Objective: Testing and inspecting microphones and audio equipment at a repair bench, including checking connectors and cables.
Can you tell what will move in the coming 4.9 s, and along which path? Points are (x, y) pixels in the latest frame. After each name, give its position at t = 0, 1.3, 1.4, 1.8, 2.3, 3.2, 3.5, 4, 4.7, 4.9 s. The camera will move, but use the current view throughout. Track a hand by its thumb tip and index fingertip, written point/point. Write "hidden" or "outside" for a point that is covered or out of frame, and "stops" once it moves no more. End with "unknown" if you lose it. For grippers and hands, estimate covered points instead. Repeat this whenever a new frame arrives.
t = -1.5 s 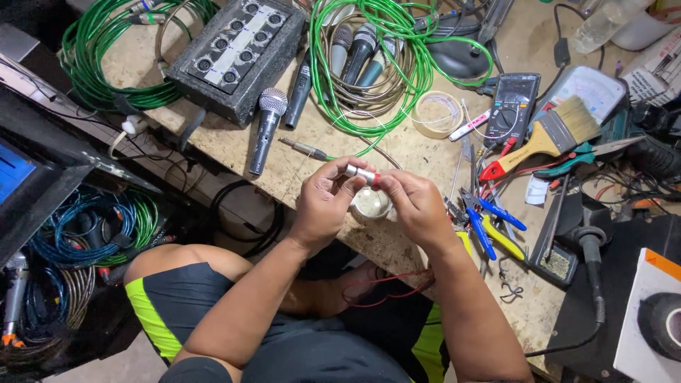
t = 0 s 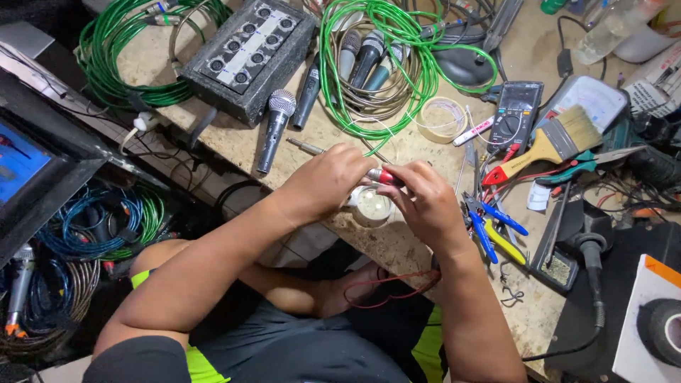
brown cable with red-collared XLR connector: (382, 176) (375, 181) (377, 181) (382, 175) (434, 142) (441, 141) (436, 141) (431, 143) (434, 145) (441, 141)
green-collared XLR cable plug: (162, 19) (162, 19) (162, 19) (162, 19) (162, 19) (170, 58) (187, 36) (207, 61) (212, 63) (212, 62)
left hand: (369, 182)/(372, 166) (365, 182)/(359, 175) (365, 178)/(363, 171) (368, 172)/(373, 161) (181, 48)/(163, 46) (173, 36)/(171, 34) (181, 16)/(189, 25) (208, 37)/(190, 34) (224, 50)/(201, 45) (226, 53)/(201, 49)
right hand: (380, 187)/(383, 165) (370, 191)/(377, 179) (371, 188)/(377, 181) (387, 179)/(382, 181) (443, 152)/(419, 152) (443, 151)/(425, 156) (439, 151)/(423, 157) (434, 155)/(419, 160) (435, 155)/(420, 160) (442, 152)/(427, 157)

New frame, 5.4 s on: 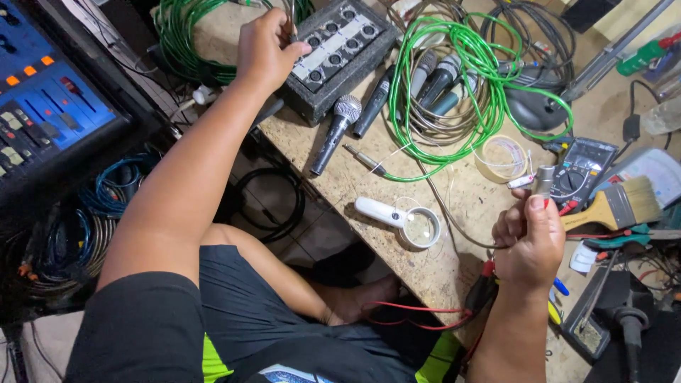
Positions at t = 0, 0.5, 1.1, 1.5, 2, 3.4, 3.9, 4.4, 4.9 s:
brown cable with red-collared XLR connector: (543, 185) (519, 192) (480, 191) (459, 195) (457, 194) (449, 225) (470, 221) (459, 240) hidden
microphone with silver ball grille: (336, 133) (343, 123) (393, 114) (406, 117) (417, 122) (452, 165) (488, 149) (462, 184) (460, 315)
left hand: (310, 44)/(289, 41) (349, 150)/(332, 124) (394, 117)/(391, 107) (400, 110)/(403, 113) (402, 120)/(416, 125) (518, 145)/(498, 133) (519, 151)/(501, 119) (481, 239)/(468, 137) (438, 322)/(492, 305)
right hand: (537, 200)/(516, 193) (511, 197)/(518, 175) (479, 200)/(484, 184) (465, 204)/(453, 197) (467, 202)/(446, 202) (426, 220)/(431, 238) (445, 218)/(458, 244) (433, 234)/(434, 245) (449, 256)/(443, 249)

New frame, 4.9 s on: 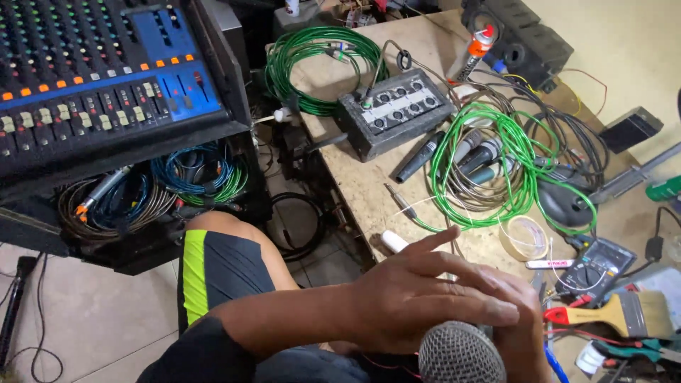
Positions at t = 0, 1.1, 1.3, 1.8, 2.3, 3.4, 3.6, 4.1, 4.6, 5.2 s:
brown cable with red-collared XLR connector: hidden (474, 268) (469, 266) (467, 265) (473, 268) (473, 292) (479, 288) (490, 290) (491, 292) (503, 293)
microphone with silver ball grille: (464, 351) (471, 357) (468, 352) (465, 354) (473, 359) (481, 379) (489, 381) outside outside outside
left hand: (455, 318)/(502, 319) (301, 260)/(304, 256) (304, 259)/(310, 247) (309, 259)/(313, 243) (302, 260)/(305, 249) (458, 293)/(471, 294) (463, 289)/(483, 290) (485, 271)/(498, 273) (476, 288)/(485, 289) (488, 287)/(499, 287)
right hand: (465, 294)/(460, 290) (429, 317)/(451, 329) (423, 314)/(449, 326) (419, 315)/(445, 326) (423, 318)/(452, 328) (431, 334)/(459, 345) (440, 334)/(467, 347) (448, 339)/(476, 352) (453, 339)/(482, 352) (462, 340)/(491, 354)

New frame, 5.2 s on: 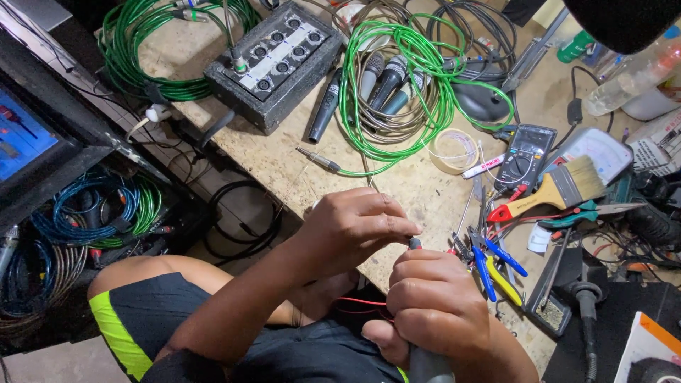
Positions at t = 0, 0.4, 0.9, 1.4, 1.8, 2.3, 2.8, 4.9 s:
brown cable with red-collared XLR connector: (414, 244) (396, 251) (398, 249) (389, 250) (361, 243) hidden hidden hidden
microphone with silver ball grille: (429, 362) (411, 361) (415, 364) (425, 371) (228, 236) (286, 335) (377, 301) (382, 305)
left hand: (407, 235)/(417, 231) (394, 247)/(405, 241) (396, 247)/(407, 232) (384, 367)/(418, 360) (211, 277)/(238, 222) (333, 314)/(343, 308) outside (414, 358)/(415, 370)
right hand: (368, 330)/(407, 325) (354, 333)/(386, 328) (357, 334)/(390, 329) (368, 326)/(381, 325) (348, 245)/(368, 249) (341, 247)/(359, 261) (320, 270)/(358, 273) (318, 270)/(354, 275)

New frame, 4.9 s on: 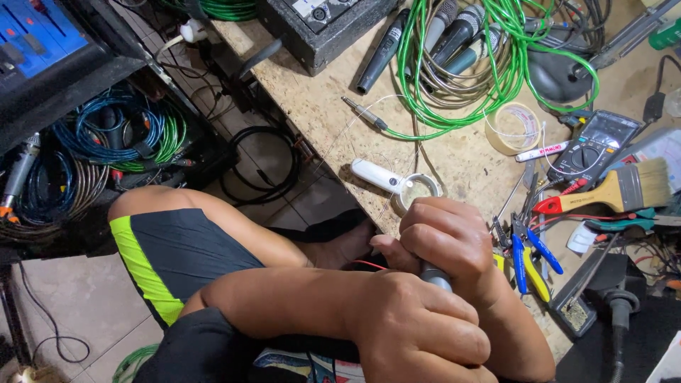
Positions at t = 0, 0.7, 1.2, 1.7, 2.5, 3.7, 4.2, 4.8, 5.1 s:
brown cable with red-collared XLR connector: hidden hidden hidden hidden hidden (449, 160) (576, 120) (596, 152) (549, 158)
microphone with silver ball grille: (437, 285) (434, 285) (432, 283) (431, 279) (431, 280) (69, 126) (328, 96) (344, 88) (340, 96)
left hand: (463, 346)/(454, 355) (460, 350)/(460, 357) (456, 357)/(464, 362) (451, 361)/(468, 364) (442, 379)/(473, 373) outside/(71, 70) (332, 101)/(311, 80) (342, 100)/(326, 78) (390, 76)/(389, 62)
right hand: (376, 237)/(412, 249) (375, 236)/(411, 251) (374, 238)/(410, 250) (373, 235)/(409, 249) (371, 236)/(410, 250) (438, 179)/(442, 165) (552, 123)/(567, 107) (578, 168)/(589, 139) (527, 179)/(542, 151)

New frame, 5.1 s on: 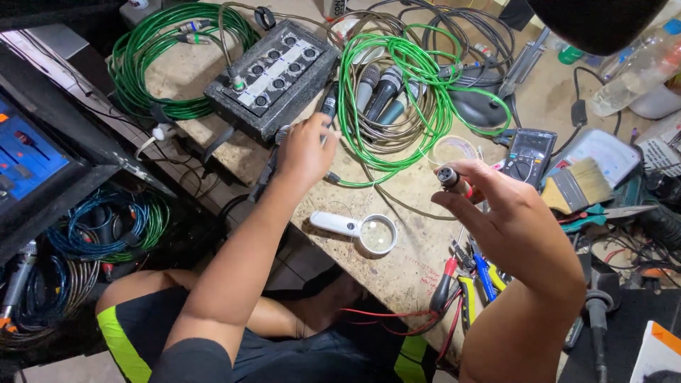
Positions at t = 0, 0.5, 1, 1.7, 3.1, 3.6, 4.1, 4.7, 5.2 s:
brown cable with red-collared XLR connector: (453, 181) (455, 180) (444, 169) (369, 164) (393, 263) (397, 275) (394, 207) (426, 156) (445, 134)
slim black microphone: (329, 104) (331, 105) (330, 97) (315, 115) (398, 289) (404, 306) (271, 171) (199, 87) (330, 110)
left hand: (330, 134)/(328, 123) (335, 120)/(324, 103) (334, 116)/(326, 114) (315, 92)/(318, 106) (419, 367)/(442, 348) (449, 373)/(449, 367) (321, 197)/(264, 129) (208, 68)/(189, 50) (340, 133)/(315, 103)
right hand: (440, 203)/(449, 176) (439, 200)/(452, 179) (433, 189)/(448, 169) (368, 175)/(371, 164) (401, 264)/(378, 261) (403, 270)/(379, 268) (386, 226)/(379, 208) (410, 171)/(412, 158) (444, 143)/(424, 143)

